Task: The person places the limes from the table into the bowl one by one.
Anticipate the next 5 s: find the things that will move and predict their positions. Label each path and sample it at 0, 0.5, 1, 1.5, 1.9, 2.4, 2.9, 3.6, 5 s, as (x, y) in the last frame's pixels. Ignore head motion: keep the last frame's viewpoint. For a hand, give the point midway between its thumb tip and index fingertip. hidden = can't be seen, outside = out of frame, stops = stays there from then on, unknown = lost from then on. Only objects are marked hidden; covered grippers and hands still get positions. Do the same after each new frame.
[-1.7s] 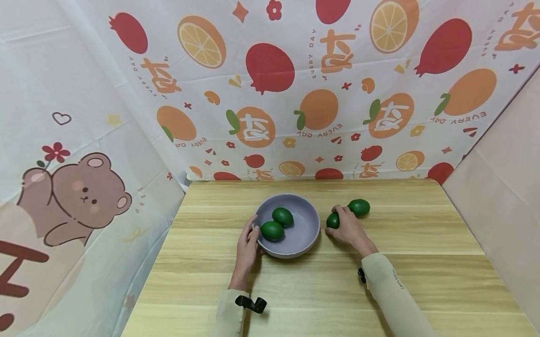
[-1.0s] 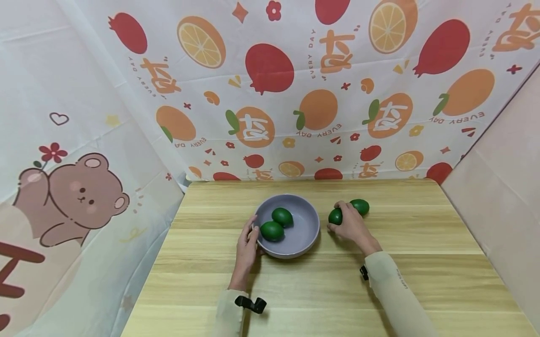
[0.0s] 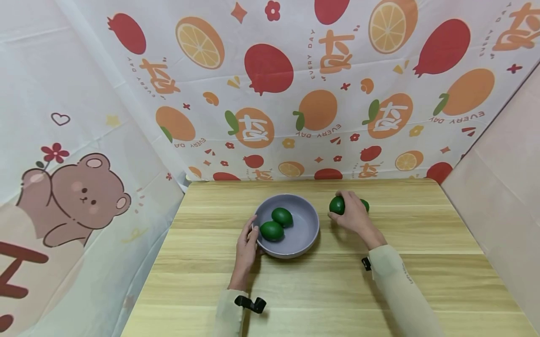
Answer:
green lime: (338, 205) (336, 201) (333, 198) (325, 199) (320, 200) (313, 204) (310, 209) (306, 213) (302, 219)
right hand: (319, 204) (317, 200) (312, 198) (305, 199) (300, 200) (293, 204) (290, 209) (286, 214) (282, 220)

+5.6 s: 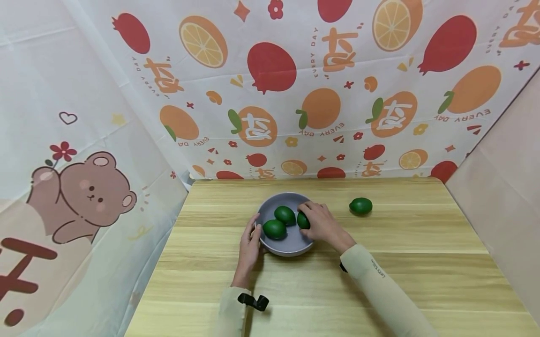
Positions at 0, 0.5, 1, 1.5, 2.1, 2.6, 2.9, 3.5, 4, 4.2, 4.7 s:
right hand: (284, 221) (284, 223) (284, 224) (284, 223) (284, 223) (284, 222) (284, 223) (285, 210) (292, 199) (298, 195) (317, 187)

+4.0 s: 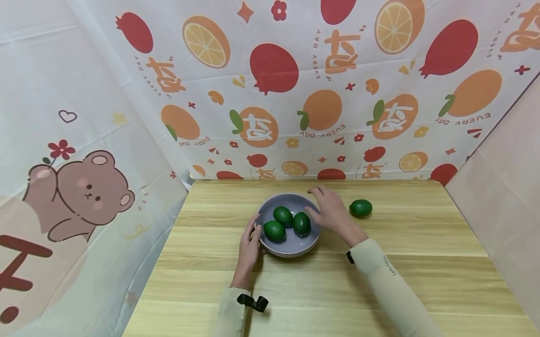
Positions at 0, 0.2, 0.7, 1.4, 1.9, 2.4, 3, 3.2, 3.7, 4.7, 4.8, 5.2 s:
right hand: (293, 200) (298, 196) (318, 188) (338, 189) (342, 194) (342, 201) (339, 203) stops

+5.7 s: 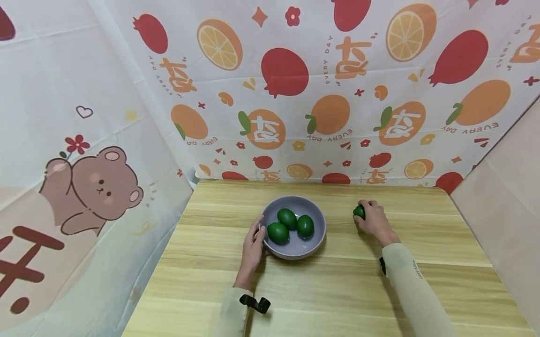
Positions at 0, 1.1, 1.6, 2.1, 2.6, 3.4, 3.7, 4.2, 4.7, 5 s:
green lime: (362, 213) (358, 200) (350, 195) (341, 194) (329, 198) (317, 208) (313, 210) (307, 216) (302, 225) (299, 229)
right hand: (344, 209) (340, 197) (332, 193) (321, 192) (310, 197) (297, 206) (293, 209) (287, 215) (281, 224) (280, 228)

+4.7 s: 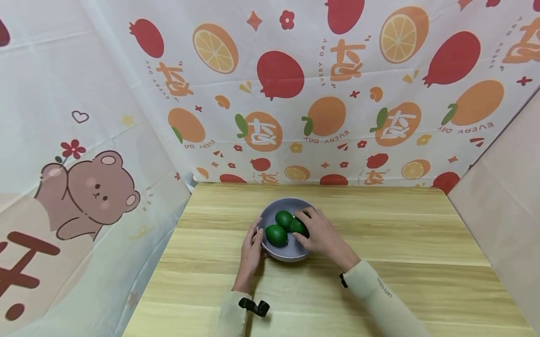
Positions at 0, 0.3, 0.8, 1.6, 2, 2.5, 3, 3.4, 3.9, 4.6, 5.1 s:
green lime: (300, 227) (297, 230) (295, 235) (295, 239) (294, 241) stops
right hand: (279, 226) (278, 229) (276, 234) (274, 239) stops

